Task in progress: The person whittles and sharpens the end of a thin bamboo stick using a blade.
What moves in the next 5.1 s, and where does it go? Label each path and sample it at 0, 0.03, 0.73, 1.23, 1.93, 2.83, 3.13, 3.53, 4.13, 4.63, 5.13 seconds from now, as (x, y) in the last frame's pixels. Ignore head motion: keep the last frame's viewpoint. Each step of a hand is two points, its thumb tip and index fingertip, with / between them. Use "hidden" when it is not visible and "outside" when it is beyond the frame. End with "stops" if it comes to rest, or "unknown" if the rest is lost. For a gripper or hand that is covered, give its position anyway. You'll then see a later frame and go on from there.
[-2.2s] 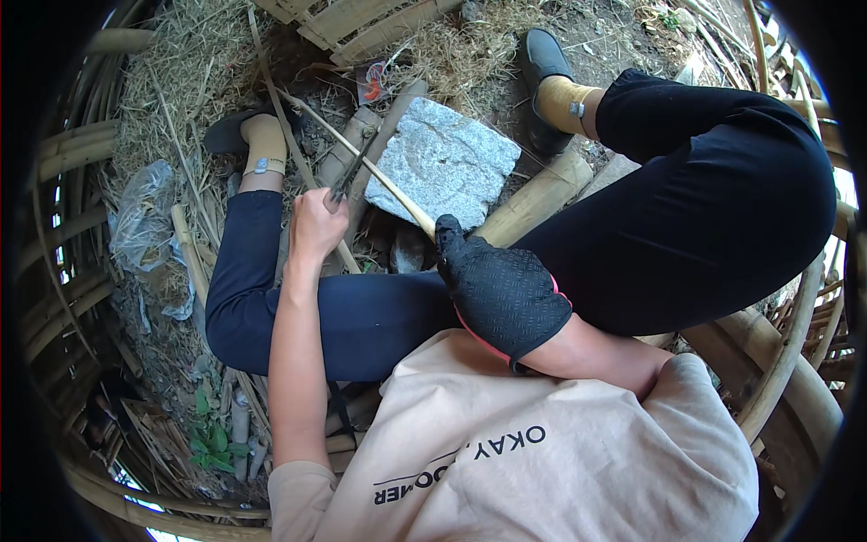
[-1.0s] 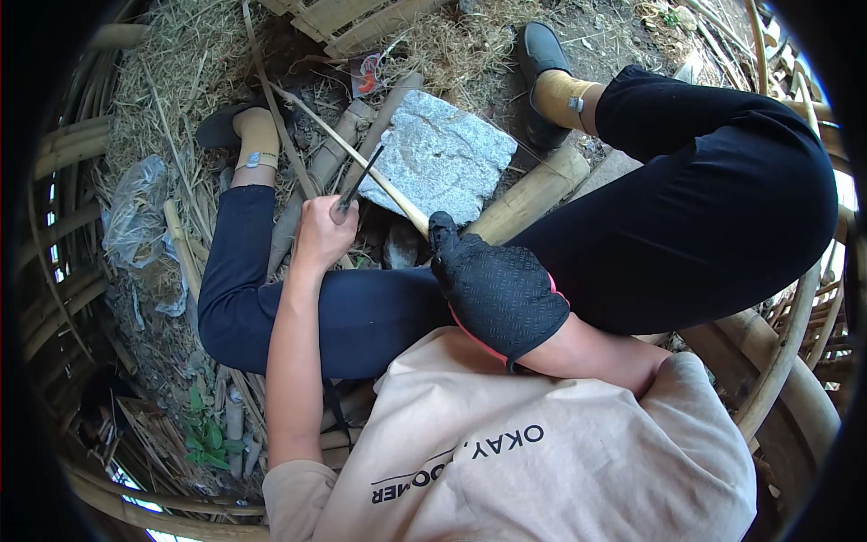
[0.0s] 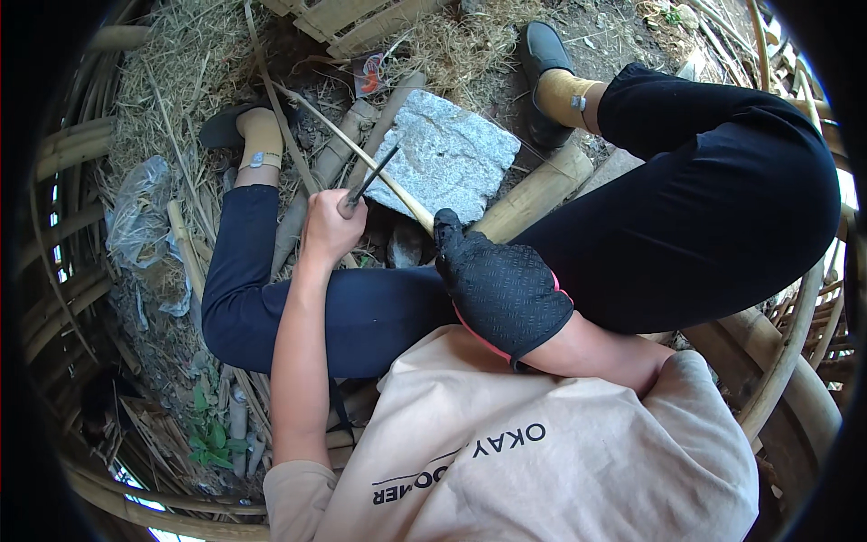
dark metal knife: (368, 180) (369, 180) (347, 166) (336, 155) (385, 171) (348, 168) (359, 167) (378, 176) (393, 188) stops
left hand: (362, 199)/(351, 210) (360, 198)/(350, 209) (342, 195)/(332, 205) (335, 191)/(329, 200) (362, 193)/(352, 202) (335, 200)/(329, 209) (345, 197)/(334, 207) (357, 202)/(347, 209) stops

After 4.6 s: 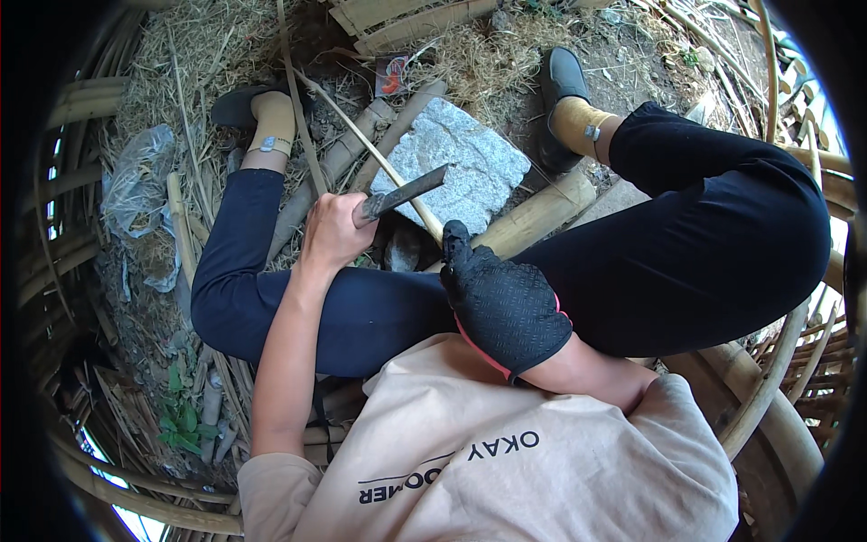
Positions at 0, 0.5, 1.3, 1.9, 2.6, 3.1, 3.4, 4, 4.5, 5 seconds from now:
dark metal knife: (402, 194) (399, 189) (400, 186) (376, 169) (390, 168) (352, 148) (377, 160) (350, 144) stops
left hand: (371, 211)/(359, 214) (368, 205)/(354, 213) (377, 199)/(358, 210) (369, 191)/(357, 200) (360, 193)/(349, 200) (341, 178)/(334, 185) (353, 184)/(343, 190) (338, 176)/(330, 184) stops
right hand: (458, 280)/(461, 235) (460, 280)/(462, 237) (466, 277)/(466, 239) (464, 271)/(465, 241) (463, 272)/(465, 243) (460, 274)/(464, 246) (474, 274)/(472, 252) (469, 277)/(468, 246) (460, 274)/(464, 243) (460, 273)/(464, 240)

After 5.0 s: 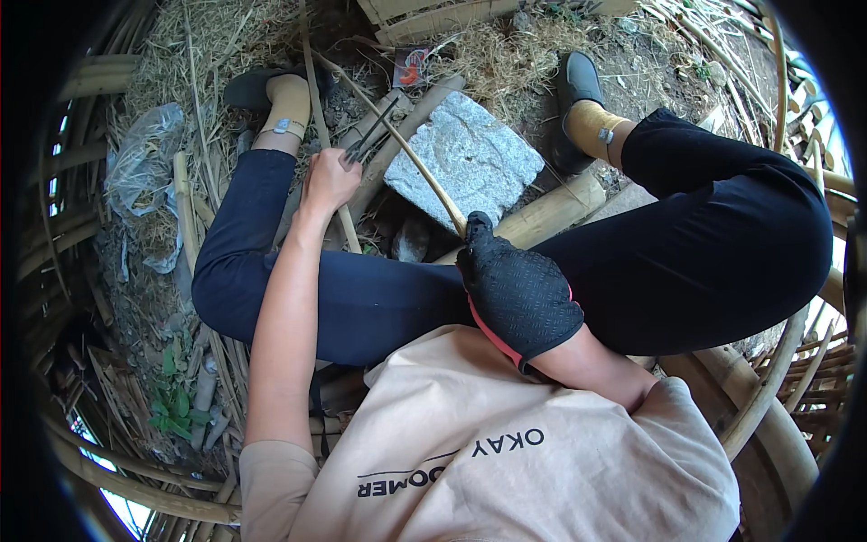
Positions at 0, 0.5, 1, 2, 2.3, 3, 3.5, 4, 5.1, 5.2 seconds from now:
dark metal knife: (368, 135) (354, 135) (398, 146) (406, 150) (395, 144) (372, 140) (365, 137) (416, 167) (404, 168) (371, 153)
left hand: (357, 161)/(349, 167) (349, 160)/(342, 168) (384, 165)/(367, 170) (381, 166)/(370, 169) (376, 164)/(362, 172) (364, 162)/(354, 168) (362, 162)/(349, 170) (408, 208)/(378, 206) (380, 188)/(367, 194) (364, 179)/(352, 186)
right hand: (475, 264)/(480, 232) (473, 266)/(479, 236) (478, 264)/(483, 235) (472, 266)/(479, 235) (472, 268)/(480, 233) (470, 268)/(478, 233) (464, 270)/(476, 234) (455, 271)/(477, 228) (474, 265)/(477, 231) (474, 265)/(475, 231)

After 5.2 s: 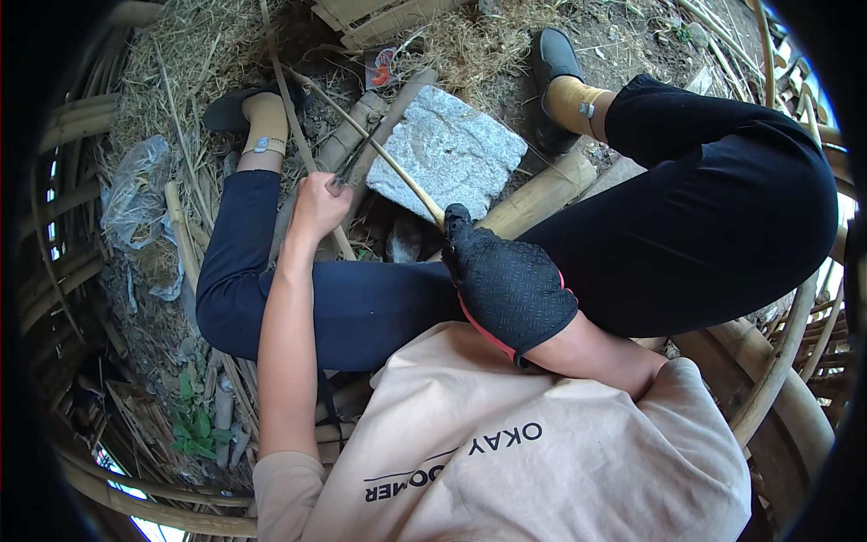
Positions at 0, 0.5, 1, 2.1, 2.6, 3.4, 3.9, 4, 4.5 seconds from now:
dark metal knife: (352, 159) (378, 156) (373, 149) (370, 138) (357, 142) (350, 133) (339, 127) (325, 132) (328, 127)
left hand: (348, 185)/(338, 193) (358, 179)/(350, 187) (363, 175)/(352, 185) (356, 163)/(346, 173) (345, 168)/(338, 177) (333, 164)/(329, 173) stops
right hand: (462, 260)/(461, 224) (459, 263)/(463, 223) (457, 264)/(463, 221) (460, 260)/(466, 220) (456, 266)/(462, 221) (453, 268)/(459, 220) stops

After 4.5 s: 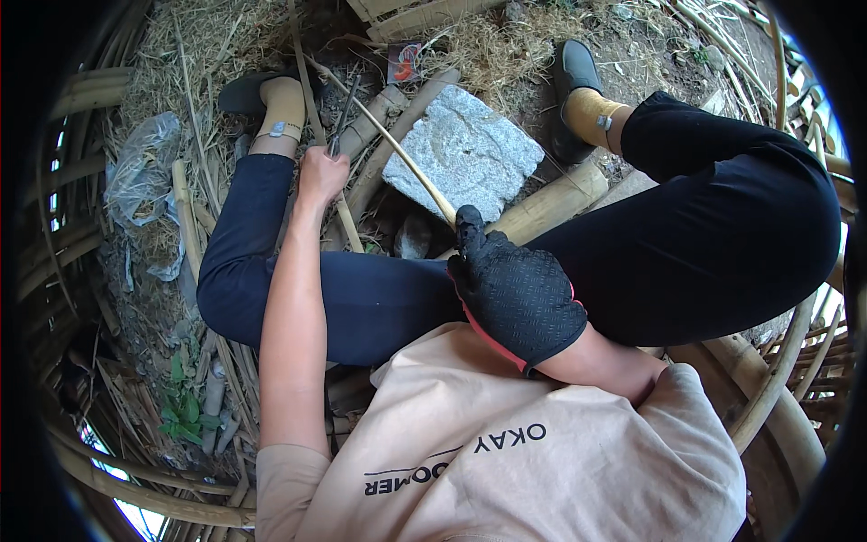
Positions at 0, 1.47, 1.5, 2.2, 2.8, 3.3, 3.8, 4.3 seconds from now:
thin bamboo stick: (415, 168) (420, 169) (418, 169) (417, 168) (425, 169) stops
dark metal knife: (344, 118) (350, 119) (342, 121) (342, 114) (431, 178) (436, 183) (437, 179) (424, 167)
left hand: (343, 155)/(337, 164) (346, 152)/(341, 161) (342, 152)/(336, 162) (348, 155)/(340, 168) (408, 203)/(384, 210) (400, 192)/(381, 202) (396, 199)/(384, 206) (384, 189)/(373, 196)
right hand: (463, 271)/(474, 221) (464, 266)/(479, 228) (463, 267)/(477, 226) (449, 268)/(472, 217) (458, 249)/(475, 236) (475, 248)/(482, 235) (474, 248)/(484, 237) (482, 249)/(490, 236)

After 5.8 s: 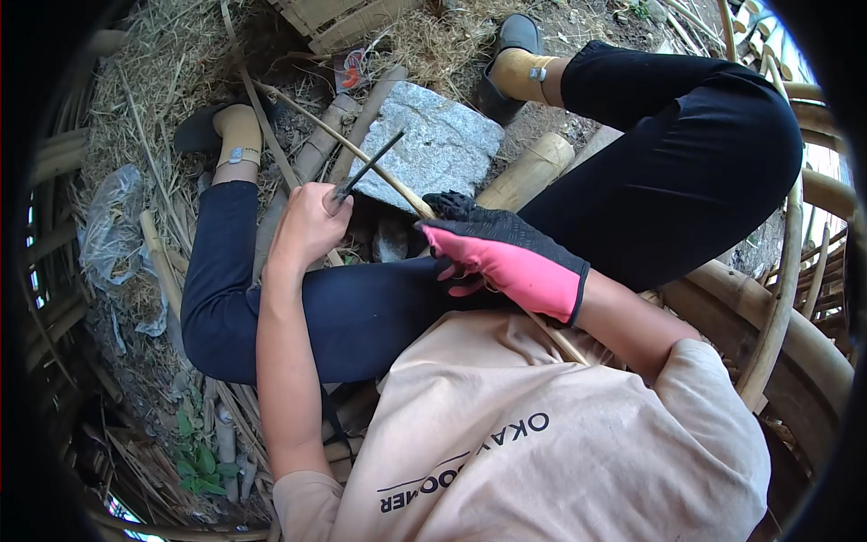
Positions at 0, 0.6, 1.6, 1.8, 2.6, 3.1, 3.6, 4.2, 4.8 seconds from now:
thin bamboo stick: (420, 206) (416, 214) (412, 217) (411, 216) stops
dark metal knife: (364, 169) (371, 173) (339, 178) (362, 180) (356, 186) (370, 183) (356, 180) (360, 184) (351, 178)
right hand: (431, 234)/(416, 232) (443, 200)/(416, 243) (425, 209)/(407, 244) (428, 207)/(405, 244) (419, 211)/(402, 250) stops

